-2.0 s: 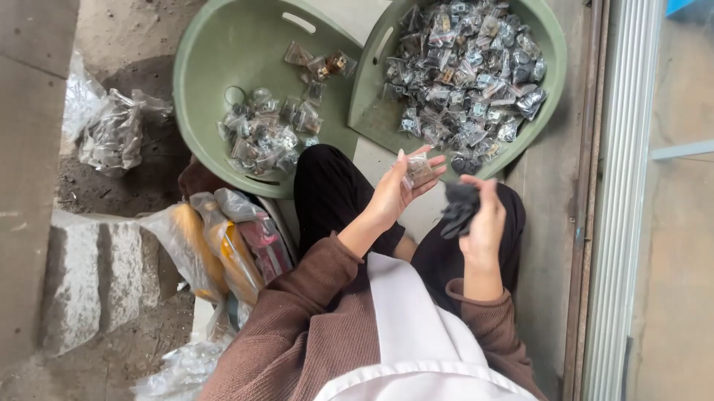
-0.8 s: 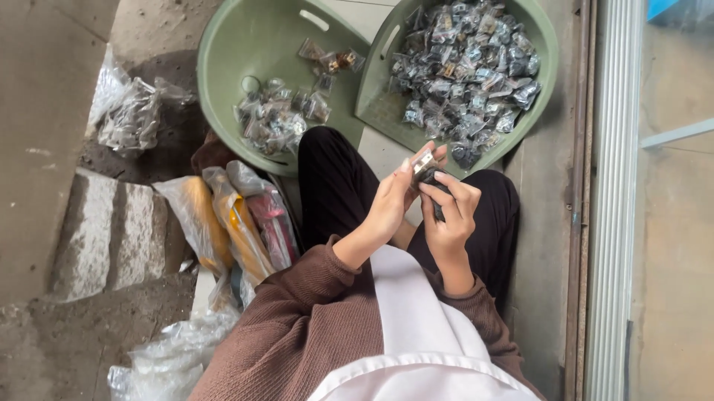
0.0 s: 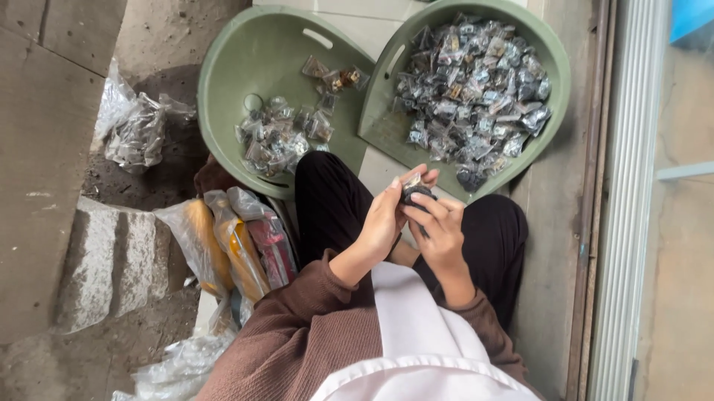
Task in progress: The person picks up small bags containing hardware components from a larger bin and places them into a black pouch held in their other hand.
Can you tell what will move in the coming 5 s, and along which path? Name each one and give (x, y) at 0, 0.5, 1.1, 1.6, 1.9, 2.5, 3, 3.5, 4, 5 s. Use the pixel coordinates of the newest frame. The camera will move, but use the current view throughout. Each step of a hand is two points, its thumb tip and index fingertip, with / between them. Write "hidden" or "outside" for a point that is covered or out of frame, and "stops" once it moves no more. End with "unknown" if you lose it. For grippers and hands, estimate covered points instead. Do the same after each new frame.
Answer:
black cloth: (417, 196) (437, 177) (439, 182) (437, 201) (437, 204) (411, 193) (421, 198) (434, 190) (439, 188) (435, 192)
small clear bag of brownish hardware: (411, 183) (411, 180) (415, 176) (439, 173) (419, 189) (397, 185) (404, 183) (412, 195) (417, 188) (411, 183)
left hand: (396, 180)/(422, 165) (401, 178)/(419, 164) (401, 169)/(422, 155) (397, 167)/(422, 151) (421, 187)/(439, 157) (386, 169)/(417, 151) (394, 171)/(422, 150) (400, 175)/(434, 155) (411, 170)/(443, 158) (402, 166)/(432, 146)
right hand: (407, 208)/(403, 206) (430, 175)/(429, 167) (435, 172)/(434, 164) (442, 180)/(448, 169) (424, 187)/(428, 185) (408, 201)/(405, 189) (425, 191)/(421, 183) (426, 183)/(430, 175) (431, 184)/(432, 178) (430, 193)/(429, 186)

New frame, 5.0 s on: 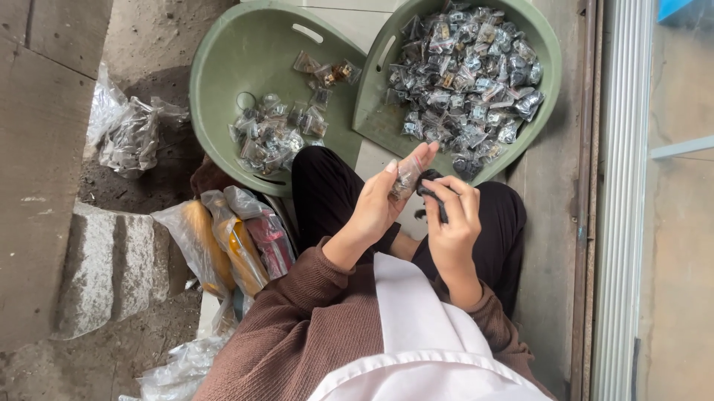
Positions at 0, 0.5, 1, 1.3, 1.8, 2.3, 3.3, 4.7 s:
black cloth: (430, 188) (445, 180) (421, 193) (382, 222) (331, 194) (297, 167) (414, 165) (437, 190)
small clear bag of brownish hardware: (405, 179) (415, 186) (395, 173) (375, 176) (307, 156) (228, 139) hidden hidden
left hand: (396, 162)/(425, 141) (406, 169)/(430, 158) (382, 156)/(412, 135) (359, 158)/(378, 134) (311, 158)/(300, 154) (232, 155)/(214, 152) (399, 132)/(400, 129) (378, 153)/(424, 144)
right hand: (425, 189)/(424, 182) (439, 171)/(439, 162) (427, 178)/(420, 174) (382, 188)/(377, 189) (314, 166)/(320, 171) (281, 146)/(285, 151) (420, 144)/(421, 143) (440, 184)/(438, 174)

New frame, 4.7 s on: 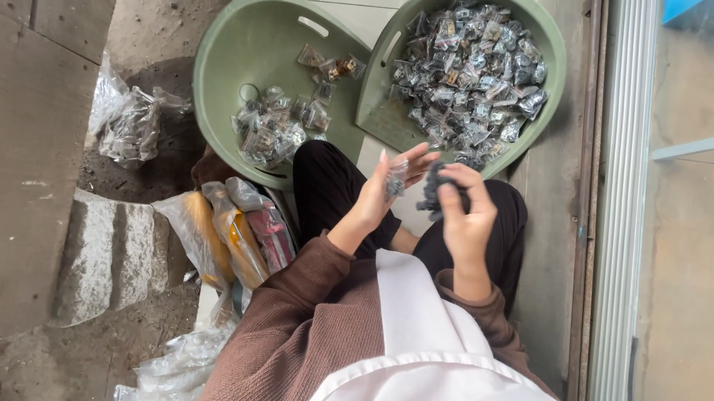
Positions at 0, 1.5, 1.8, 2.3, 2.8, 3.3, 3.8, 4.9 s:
black cloth: (440, 189) (402, 185) (405, 188) (429, 195) (422, 192) (412, 206) (398, 200) (404, 205)
small clear bag of silver hardware: (396, 178) (390, 171) (399, 168) (388, 173) (387, 179) (389, 189) (387, 174) (381, 188)
left hand: (380, 152)/(427, 143) (363, 158)/(410, 134) (379, 152)/(414, 127) (354, 153)/(395, 116) (359, 154)/(411, 129) (370, 141)/(428, 145) (364, 146)/(393, 132) (368, 144)/(410, 125)
right hand: (442, 183)/(440, 173) (399, 201)/(388, 195) (400, 203)/(389, 196) (435, 197)/(432, 183) (429, 189)/(433, 169) (398, 208)/(407, 183) (392, 198)/(397, 177) (403, 209)/(390, 199)

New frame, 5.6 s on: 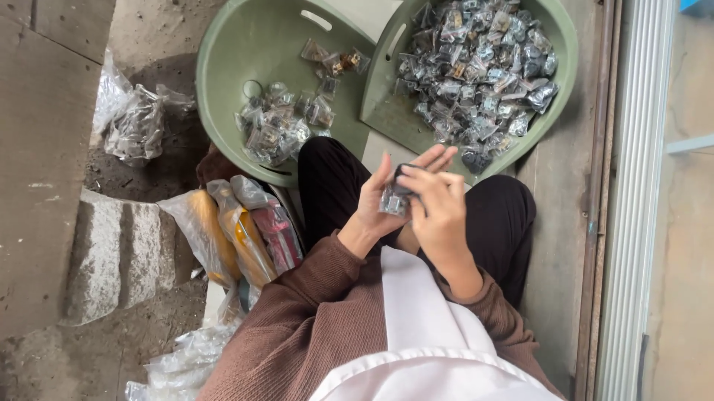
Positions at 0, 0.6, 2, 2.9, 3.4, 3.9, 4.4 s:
black cloth: (408, 180) (407, 193) (397, 229) (288, 154) (391, 170) (438, 156) (429, 113)
small clear bag of silver hardware: (394, 197) (399, 174) (380, 183) (246, 124) hidden hidden hidden
left hand: (383, 152)/(440, 147) (391, 137)/(437, 126) (367, 154)/(399, 125) (223, 152)/(217, 150) (285, 140)/(283, 132) (401, 115)/(405, 110) (419, 96)/(419, 83)
right hand: (408, 185)/(396, 176) (407, 204)/(386, 206) (394, 193)/(380, 204) (257, 122)/(267, 134) (396, 136)/(385, 143) (448, 126)/(442, 129) (436, 86)/(437, 87)

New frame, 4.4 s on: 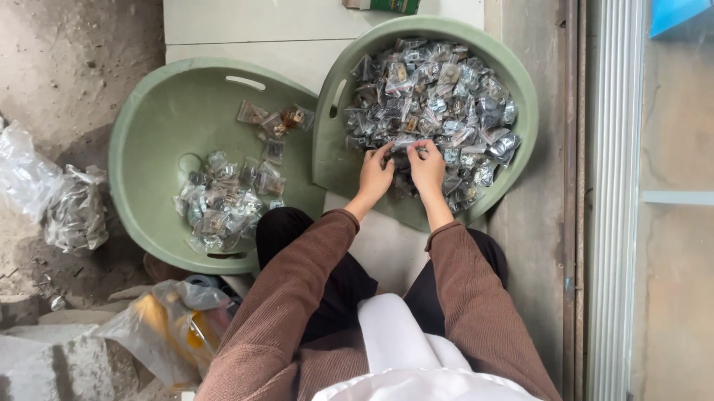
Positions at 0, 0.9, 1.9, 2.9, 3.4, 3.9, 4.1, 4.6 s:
black cloth: (406, 178) (429, 316) (434, 371) (421, 364) (423, 367) (412, 347) (423, 351) outside
small clear bag of dark hardware: (403, 149) (405, 293) (410, 372) (390, 345) (393, 352) (402, 355) (400, 347) (383, 363)
left hand: (393, 162)/(391, 145) (392, 307)/(413, 263) (394, 368)/(421, 333) (365, 344)/(388, 296) (370, 352)/(394, 306) (388, 374)/(435, 356) (380, 367)/(388, 309) (360, 360)/(395, 294)
right hand: (411, 149)/(412, 148) (418, 283)/(416, 271) (427, 354)/(430, 350) (408, 372)/(407, 364) (419, 379)/(419, 357) (407, 361)/(415, 307) (409, 355)/(421, 321) outside/(460, 394)

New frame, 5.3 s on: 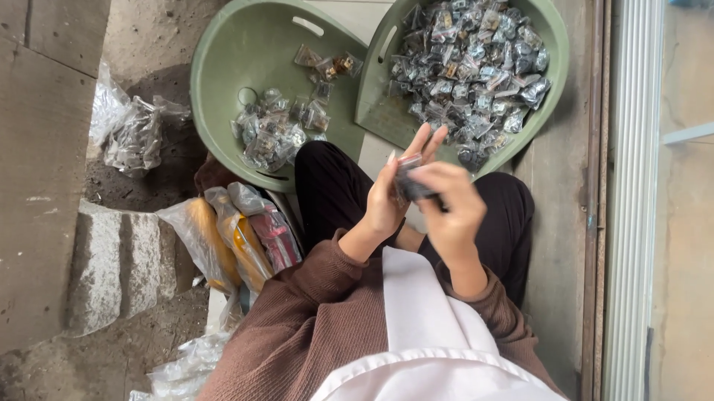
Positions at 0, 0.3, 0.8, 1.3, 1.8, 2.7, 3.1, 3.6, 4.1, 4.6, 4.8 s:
black cloth: (415, 185) (407, 197) (432, 186) (431, 176) (403, 192) (424, 195) (412, 206) (402, 192) (337, 177) (310, 142) (358, 169)
small clear bag of dark hardware: (407, 172) (394, 165) (415, 173) (415, 177) (391, 160) (395, 168) (387, 166) (389, 164) (313, 153) hidden hidden
left hand: (394, 159)/(427, 124) (375, 146)/(408, 116) (399, 155)/(422, 126) (402, 161)/(430, 137) (373, 140)/(411, 117) (379, 139)/(421, 122) (369, 137)/(405, 120) (343, 151)/(381, 125) (315, 158)/(317, 163) (221, 159)/(193, 157) (260, 160)/(238, 153)
right hand: (412, 181)/(411, 172) (410, 197)/(403, 189) (428, 178)/(428, 169) (433, 165)/(430, 157) (411, 190)/(399, 184) (434, 173)/(430, 165) (411, 188)/(409, 181) (395, 180)/(400, 173) (324, 161)/(334, 155) (294, 131)/(311, 124) (356, 144)/(360, 140)

